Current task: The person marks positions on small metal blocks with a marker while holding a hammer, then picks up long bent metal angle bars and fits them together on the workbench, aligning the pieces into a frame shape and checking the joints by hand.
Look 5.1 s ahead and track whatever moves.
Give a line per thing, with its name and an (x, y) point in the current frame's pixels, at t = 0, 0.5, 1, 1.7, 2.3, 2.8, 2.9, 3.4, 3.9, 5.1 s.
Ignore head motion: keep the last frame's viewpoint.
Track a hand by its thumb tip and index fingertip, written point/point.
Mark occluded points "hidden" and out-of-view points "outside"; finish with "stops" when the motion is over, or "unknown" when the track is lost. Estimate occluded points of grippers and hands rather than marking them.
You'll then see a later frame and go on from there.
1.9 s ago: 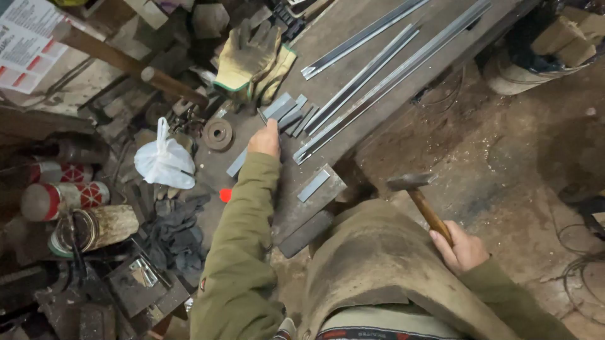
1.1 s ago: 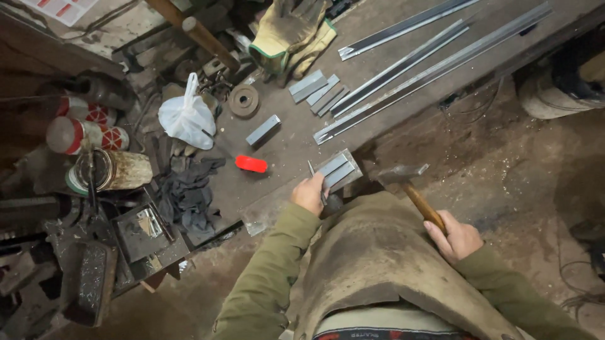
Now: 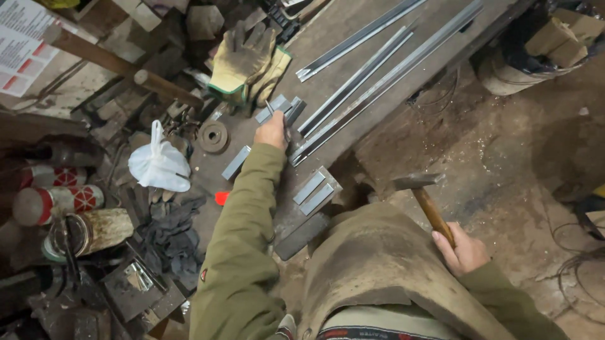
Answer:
wooden-handled hammer: (429, 208) (400, 200) (376, 214) (373, 221) (378, 220) (384, 217) (386, 216) (385, 223) (351, 246) (345, 236)
pen-shaped metal marking punch: (276, 117) (243, 224) (252, 227) (261, 245) (268, 235) (252, 229) (253, 230) (231, 261) (229, 258) (245, 238)
small flat metal plate with a dull side: (294, 112) (269, 204) (268, 218) (267, 221) (267, 221) (269, 219) (269, 219) (266, 221) (266, 221) (260, 217)
small flat metal plate: (297, 115) (272, 206) (272, 222) (279, 235) (284, 230) stops
left hand: (286, 127)/(282, 120) (261, 220)/(246, 219) (266, 232)/(256, 230) (274, 245)/(268, 240) (271, 230)/(278, 240) (259, 240)/(257, 230) (258, 241)/(256, 230) (223, 254)/(239, 249) (232, 251)/(236, 250) (254, 237)/(245, 229)
right hand: (436, 236)/(440, 227) (412, 226)/(415, 217) (391, 238)/(391, 225) (388, 246)/(390, 234) (391, 244)/(393, 232) (399, 241)/(402, 230) (402, 241)/(403, 230) (398, 244)/(397, 231) (359, 273)/(364, 260) (354, 258)/(356, 244)

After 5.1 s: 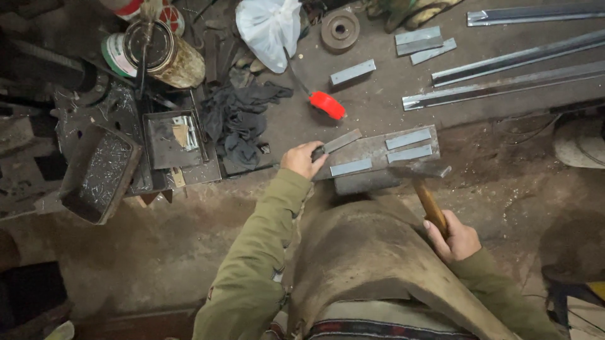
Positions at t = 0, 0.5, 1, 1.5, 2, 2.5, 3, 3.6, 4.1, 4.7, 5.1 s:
wooden-handled hammer: (428, 201) (433, 203) (436, 203) (436, 206) (436, 208) (436, 208) (435, 207) (370, 178) (378, 166) (456, 194) (452, 204)
pen-shaped metal marking punch: (317, 153) (318, 156) (290, 148) (301, 157) (304, 158) (304, 158) (308, 159) (327, 162) (331, 158) (310, 157) (338, 145)
left hand: (326, 156)/(321, 144) (328, 161)/(324, 147) (299, 144)/(304, 144) (307, 154)/(309, 154) (309, 157)/(311, 154) (310, 156)/(312, 153) (317, 157)/(316, 154) (331, 163)/(326, 147) (333, 157)/(331, 151) (318, 154)/(319, 152) (344, 144)/(344, 144)
right hand: (428, 226)/(434, 214) (433, 227)/(438, 217) (436, 229)/(442, 217) (438, 231)/(443, 219) (437, 232)/(444, 223) (436, 233)/(442, 222) (437, 231)/(442, 220) (390, 204)/(398, 188) (393, 198)/(400, 183) (449, 217)/(451, 212) (448, 228)/(455, 220)

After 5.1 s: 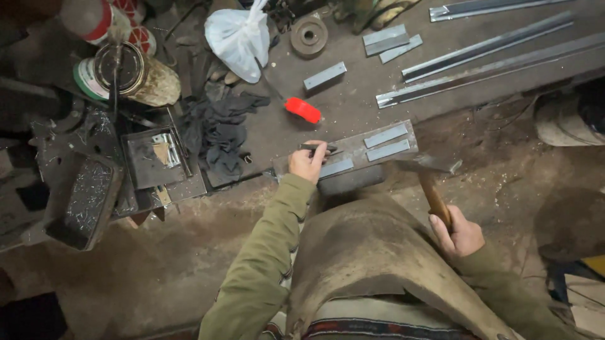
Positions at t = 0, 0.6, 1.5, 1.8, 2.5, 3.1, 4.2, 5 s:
wooden-handled hammer: (434, 195) (428, 198) (383, 166) (438, 201) (426, 189) (413, 199) (402, 201) (365, 177)
pen-shaped metal marking punch: (319, 147) (318, 148) (341, 147) (344, 145) (286, 180) (294, 176) (312, 175) (319, 176)
left hand: (324, 146)/(325, 146) (324, 145)/(325, 145) (344, 153)/(341, 144) (345, 150)/(341, 144) (295, 176)/(300, 176) (303, 173)/(305, 173) (320, 174)/(315, 171) (323, 176)/(319, 172)
right hand: (433, 219)/(439, 211) (429, 221)/(434, 212) (403, 193)/(412, 180) (411, 199)/(413, 173) (425, 212)/(430, 204) (415, 221)/(419, 211) (408, 220)/(412, 206) (386, 208)/(392, 192)

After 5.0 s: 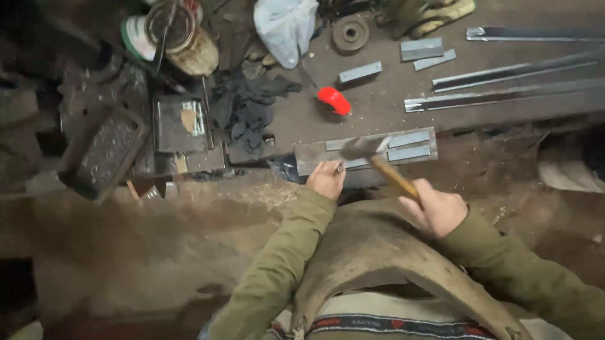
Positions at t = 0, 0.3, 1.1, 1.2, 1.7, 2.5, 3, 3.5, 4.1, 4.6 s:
wooden-handled hammer: (389, 172) (458, 194) (451, 210) (450, 208) (446, 204) (452, 179) (477, 204) (484, 215) (476, 210) (474, 209)
pen-shaped metal marking punch: (338, 169) (295, 167) (351, 157) (351, 156) (362, 163) (360, 166) (351, 170) (388, 145) (399, 136) (395, 137)
left hand: (342, 169)/(339, 165) (305, 161)/(307, 157) (359, 158)/(359, 158) (360, 157)/(360, 157) (371, 163)/(366, 160) (371, 165)/(370, 161) (360, 159)/(364, 150) (389, 150)/(397, 142) (407, 138)/(406, 136) (404, 137)/(403, 137)
right hand: (405, 204)/(413, 191) (451, 215)/(456, 209) (446, 234)/(450, 229) (447, 231)/(452, 226) (446, 225)/(452, 213) (449, 205)/(457, 196) (472, 225)/(475, 222) (479, 239)/(483, 234) (472, 231)/(472, 226) (470, 230)/(471, 227)

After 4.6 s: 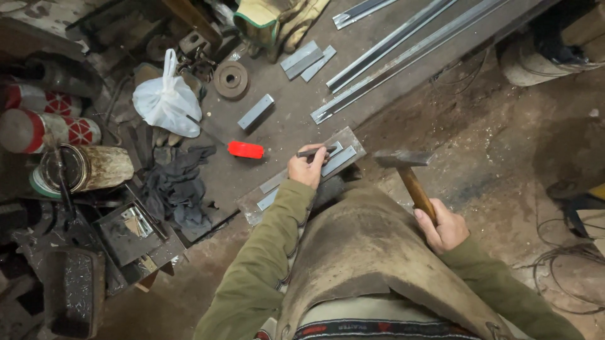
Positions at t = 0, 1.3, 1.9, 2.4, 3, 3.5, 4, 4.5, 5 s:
wooden-handled hammer: (415, 189) (436, 207) (429, 175) (401, 189) (393, 189) (344, 187) (395, 169) (415, 188) (410, 183)
pen-shaped metal marking punch: (316, 152) (343, 148) (287, 174) (290, 171) (295, 169) (293, 175) (291, 181) (314, 173) (316, 161)
small flat metal plate: (327, 153) (327, 153) (327, 153) (327, 153) (327, 153) (327, 153) (327, 153) (316, 158) (301, 166)
left hand: (323, 150)/(324, 147) (344, 155)/(341, 149) (293, 170)/(295, 168) (295, 168)/(298, 166) (302, 166)/(301, 164) (314, 173)/(313, 163) (297, 170)/(294, 163) (323, 174)/(319, 170) (324, 160)/(325, 158)
right hand: (419, 213)/(421, 206) (411, 196)/(410, 182) (427, 199)/(426, 198) (407, 213)/(408, 203) (401, 213)/(403, 200) (366, 209)/(369, 192) (397, 193)/(403, 182) (417, 214)/(421, 209) (415, 209)/(418, 200)

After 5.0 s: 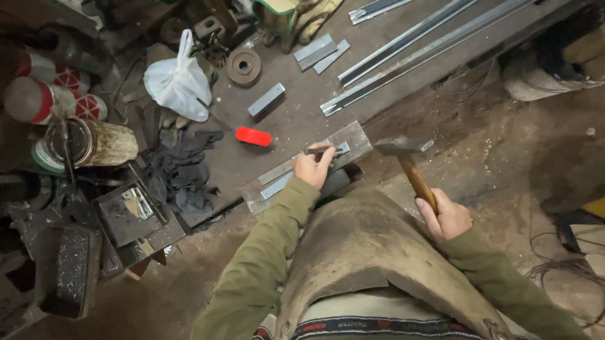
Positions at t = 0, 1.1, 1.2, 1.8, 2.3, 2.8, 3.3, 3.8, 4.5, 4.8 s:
wooden-handled hammer: (416, 178) (418, 181) (417, 181) (414, 181) (394, 172) (405, 167) (426, 181) (412, 182) (401, 185) (367, 186)
pen-shaped metal marking punch: (323, 151) (328, 150) (327, 150) (326, 149) (348, 150) (348, 153) (288, 173) (295, 167) (297, 168) (317, 165)
left hand: (332, 151)/(332, 149) (335, 149)/(333, 145) (334, 148)/(332, 146) (334, 149)/(333, 145) (351, 156)/(348, 145) (352, 153)/(348, 148) (296, 169)/(298, 167) (303, 165)/(305, 163) (305, 165)/(306, 163) (321, 166)/(316, 160)
right hand: (419, 202)/(423, 195) (423, 206)/(427, 196) (422, 206)/(426, 195) (421, 206)/(425, 196) (411, 198)/(421, 189) (415, 194)/(424, 182) (426, 200)/(424, 199) (416, 206)/(416, 200) (405, 208)/(408, 198) (384, 209)/(390, 197)

